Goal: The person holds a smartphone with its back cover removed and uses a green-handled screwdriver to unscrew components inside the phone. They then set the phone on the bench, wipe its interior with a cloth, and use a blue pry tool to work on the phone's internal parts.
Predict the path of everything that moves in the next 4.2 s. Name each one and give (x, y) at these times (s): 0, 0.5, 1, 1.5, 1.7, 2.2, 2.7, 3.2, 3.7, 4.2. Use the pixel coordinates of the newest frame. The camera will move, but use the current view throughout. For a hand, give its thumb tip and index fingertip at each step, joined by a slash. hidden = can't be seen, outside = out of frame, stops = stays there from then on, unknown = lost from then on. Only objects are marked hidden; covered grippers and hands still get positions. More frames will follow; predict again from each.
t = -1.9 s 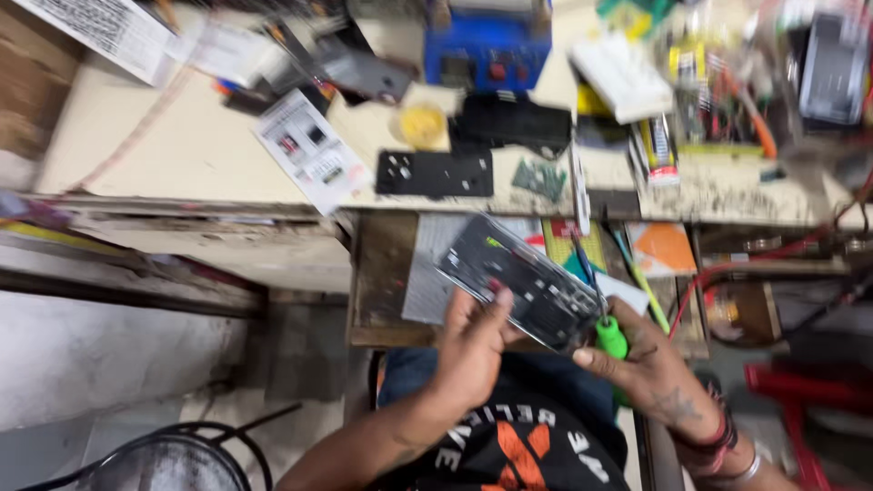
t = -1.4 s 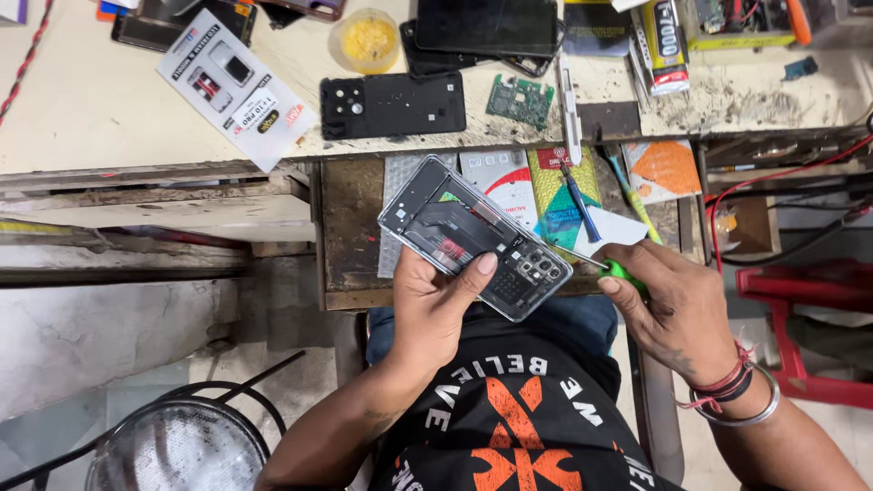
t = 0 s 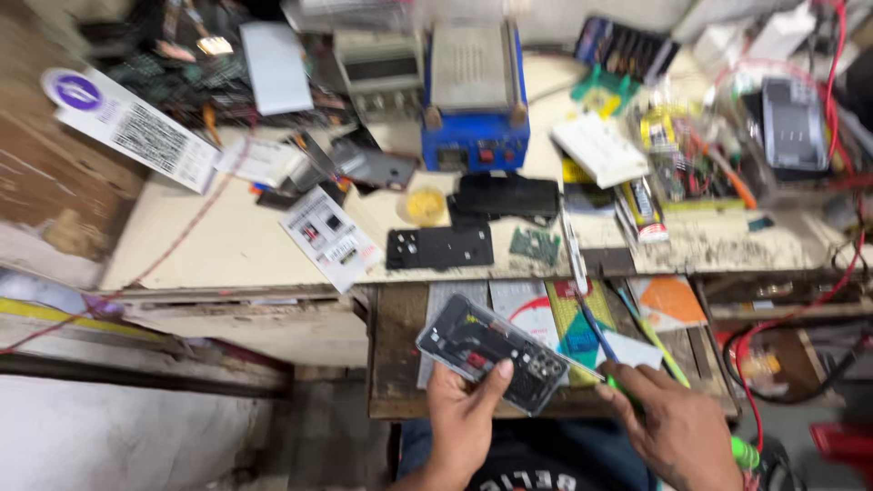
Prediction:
smartphone with back cover removed: (494, 355) (504, 355) (510, 363) (504, 371) (503, 370) (512, 383) (510, 415) (503, 433) (534, 424) (536, 433)
green-handled screwdriver: (621, 390) (618, 383) (613, 381) (606, 389) (610, 390) (607, 391) (608, 398) (642, 408) (627, 406) (634, 395)
left hand: (507, 360)/(492, 335) (517, 366)/(503, 342) (519, 373)/(507, 350) (515, 386)/(506, 366) (516, 388)/(511, 370) (523, 397)/(513, 374) (515, 438)/(512, 399) (496, 441)/(495, 397) (546, 428)/(548, 410) (546, 436)/(546, 416)
right hand: (598, 388)/(605, 363) (595, 382)/(597, 355) (589, 383)/(591, 353) (584, 392)/(588, 373) (587, 393)/(589, 372) (589, 396)/(589, 373) (590, 398)/(588, 378) (621, 404)/(619, 392) (603, 403)/(605, 383) (608, 394)/(616, 373)

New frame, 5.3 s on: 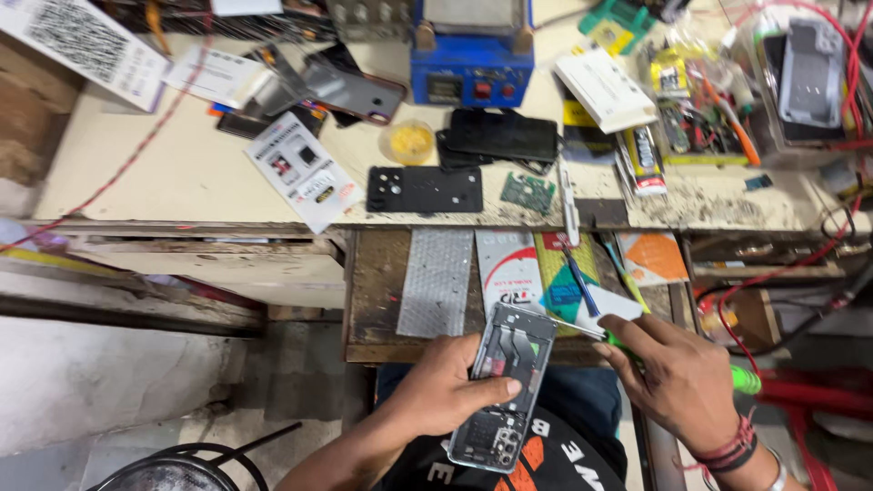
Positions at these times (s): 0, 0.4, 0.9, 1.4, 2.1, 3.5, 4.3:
smartphone with back cover removed: (502, 386) (500, 376) (507, 347) (508, 338) (511, 343) (531, 351) (511, 306)
green-handled screwdriver: (622, 344) (611, 329) (600, 309) (597, 306) (582, 310) (623, 315) (619, 329)
left hand: (514, 385)/(517, 366) (509, 377)/(515, 355) (512, 366)/(509, 347) (512, 365)/(508, 345) (508, 373)/(509, 352) (508, 356)/(525, 347) (538, 332)/(540, 316)
right hand: (599, 350)/(606, 325) (598, 339)/(605, 314) (587, 320)/(586, 292) (579, 316)/(577, 285) (567, 317)/(563, 287) (581, 324)/(578, 304) (581, 332)/(583, 314)

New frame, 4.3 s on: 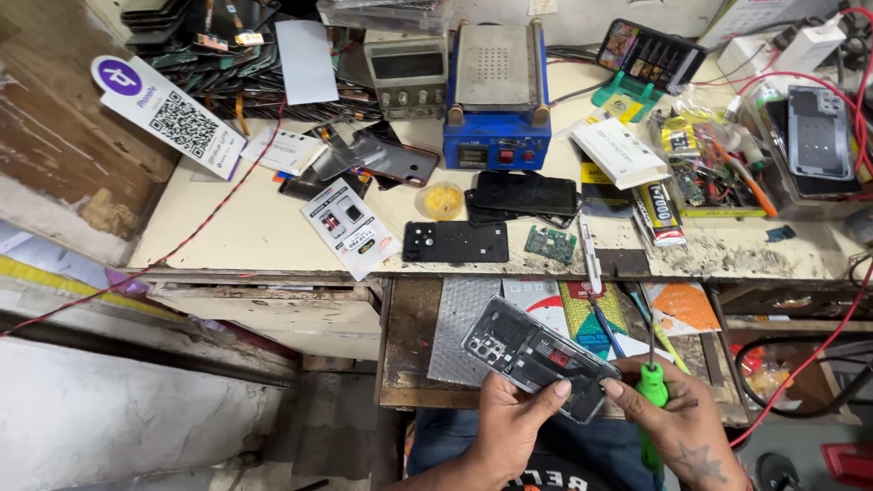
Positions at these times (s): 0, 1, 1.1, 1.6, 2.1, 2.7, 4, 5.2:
smartphone with back cover removed: (540, 360) (539, 378) (537, 380) (504, 366) (485, 360) (478, 364) (488, 370) (505, 383)
green-handled screwdriver: (653, 389) (626, 383) (626, 386) (651, 413) (640, 420) (630, 422) (619, 419) (616, 417)
left hand: (566, 385)/(568, 369) (566, 395)/(569, 383) (564, 395)/(563, 383) (532, 396)/(527, 378) (520, 385)/(514, 369) (514, 387)/(509, 373) (520, 399)/(518, 384) (531, 418)/(531, 396)
right hand: (613, 391)/(615, 372) (602, 391)/(606, 364) (602, 393)/(608, 368) (622, 423)/(621, 399) (612, 418)/(621, 399) (600, 420)/(607, 398) (593, 422)/(597, 392) (588, 422)/(594, 394)

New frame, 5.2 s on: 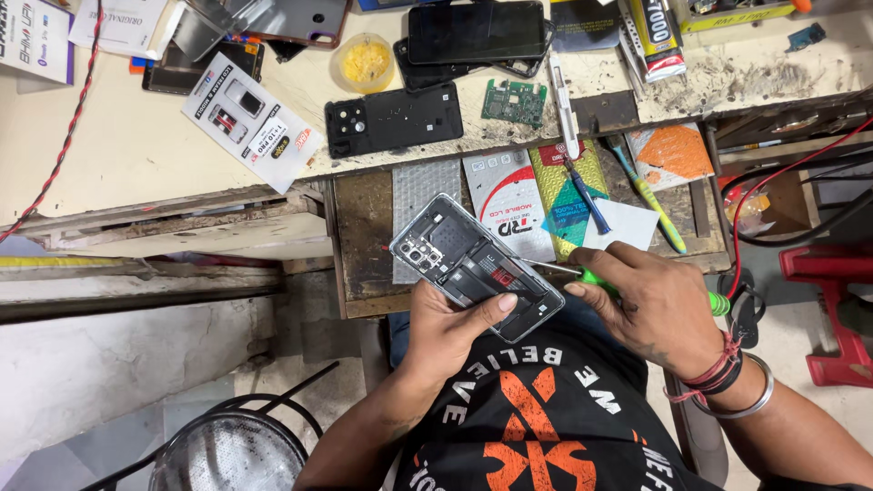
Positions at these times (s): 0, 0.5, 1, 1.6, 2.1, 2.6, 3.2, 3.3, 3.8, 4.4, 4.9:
smartphone with back cover removed: (477, 267) (469, 265) (479, 270) (483, 274) (480, 271) (484, 273) (489, 281) (492, 283) (498, 290) (504, 296) (510, 294)
green-handled screwdriver: (600, 280) (603, 286) (597, 282) (596, 281) (598, 285) (597, 281) (593, 280) (593, 279) (592, 274) (590, 268) (594, 254)
left hand: (509, 299)/(507, 276) (503, 293)/(501, 272) (509, 303)/(509, 282) (514, 310)/(511, 288) (510, 305)/(510, 279) (515, 308)/(514, 285) (518, 316)/(517, 290) (521, 317)/(520, 294) (526, 327)/(524, 299) (530, 334)/(532, 312) (534, 332)/(534, 311)
right hand: (570, 290)/(576, 259) (575, 294)/(579, 263) (567, 292)/(571, 260) (564, 289)/(566, 259) (568, 293)/(574, 262) (565, 290)/(571, 260) (562, 287)/(568, 257) (562, 286)/(568, 256) (562, 281)/(566, 253) (559, 270)/(564, 244) (563, 259)/(570, 230)

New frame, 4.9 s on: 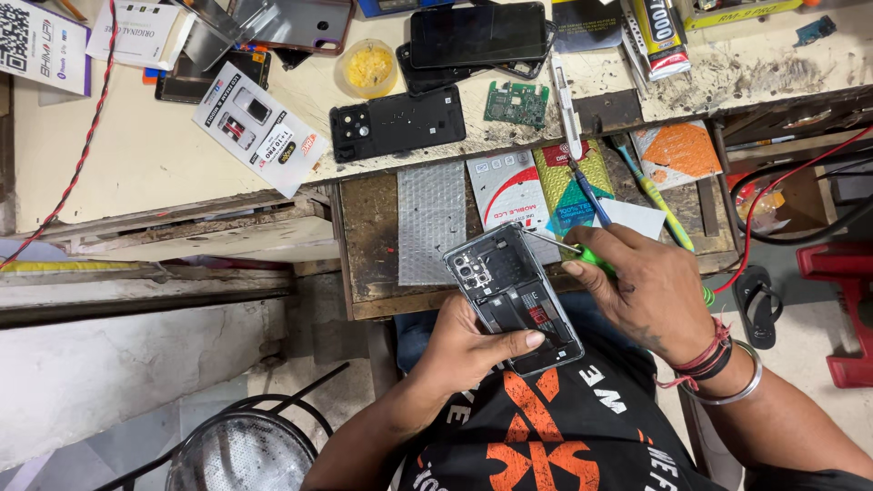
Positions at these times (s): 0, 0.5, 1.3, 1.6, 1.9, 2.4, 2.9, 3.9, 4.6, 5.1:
smartphone with back cover removed: (514, 299) (508, 306) (502, 326) (501, 328) (501, 327) (500, 327) (499, 327) (503, 328) stops
green-handled screwdriver: (597, 259) (614, 251) (626, 261) (625, 261) (624, 260) (625, 260) (623, 262) stops
left hand: (538, 336)/(538, 316) (527, 345)/(527, 322) (508, 368)/(507, 346) stops
right hand: (566, 264)/(573, 234) (582, 259)/(590, 229) (594, 271)/(602, 238) (595, 272)/(603, 239) (597, 272)/(605, 239) (596, 271)/(603, 238) (594, 272)/(602, 240) (591, 273)/(599, 242) (587, 275)/(592, 240) (587, 275)/(589, 238)

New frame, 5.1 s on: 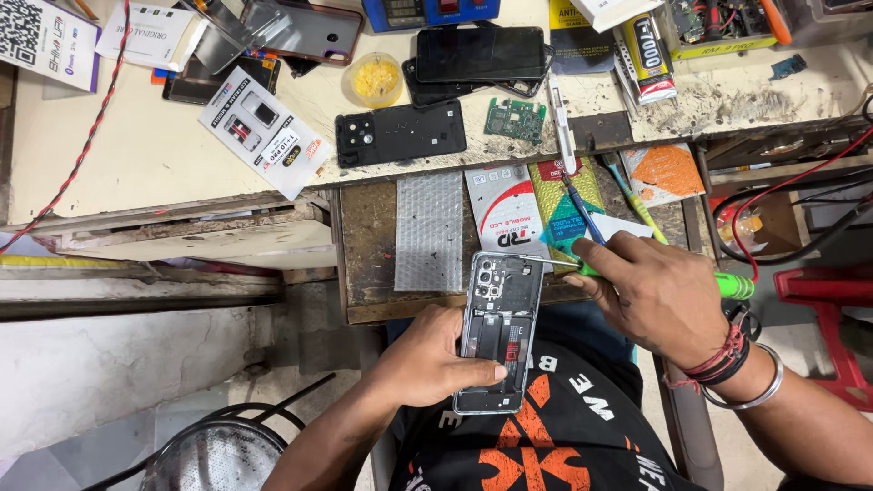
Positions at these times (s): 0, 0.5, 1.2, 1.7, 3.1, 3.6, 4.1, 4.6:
green-handled screwdriver: (606, 270) (605, 271) (604, 276) (613, 276) (631, 290) stops
left hand: (500, 374)/(499, 351) (507, 378)/(503, 353) (507, 380)/(505, 355) (510, 371)/(500, 349) (493, 360)/(473, 352) (493, 358)/(475, 352) (492, 357)/(473, 347) (493, 358)/(477, 345)

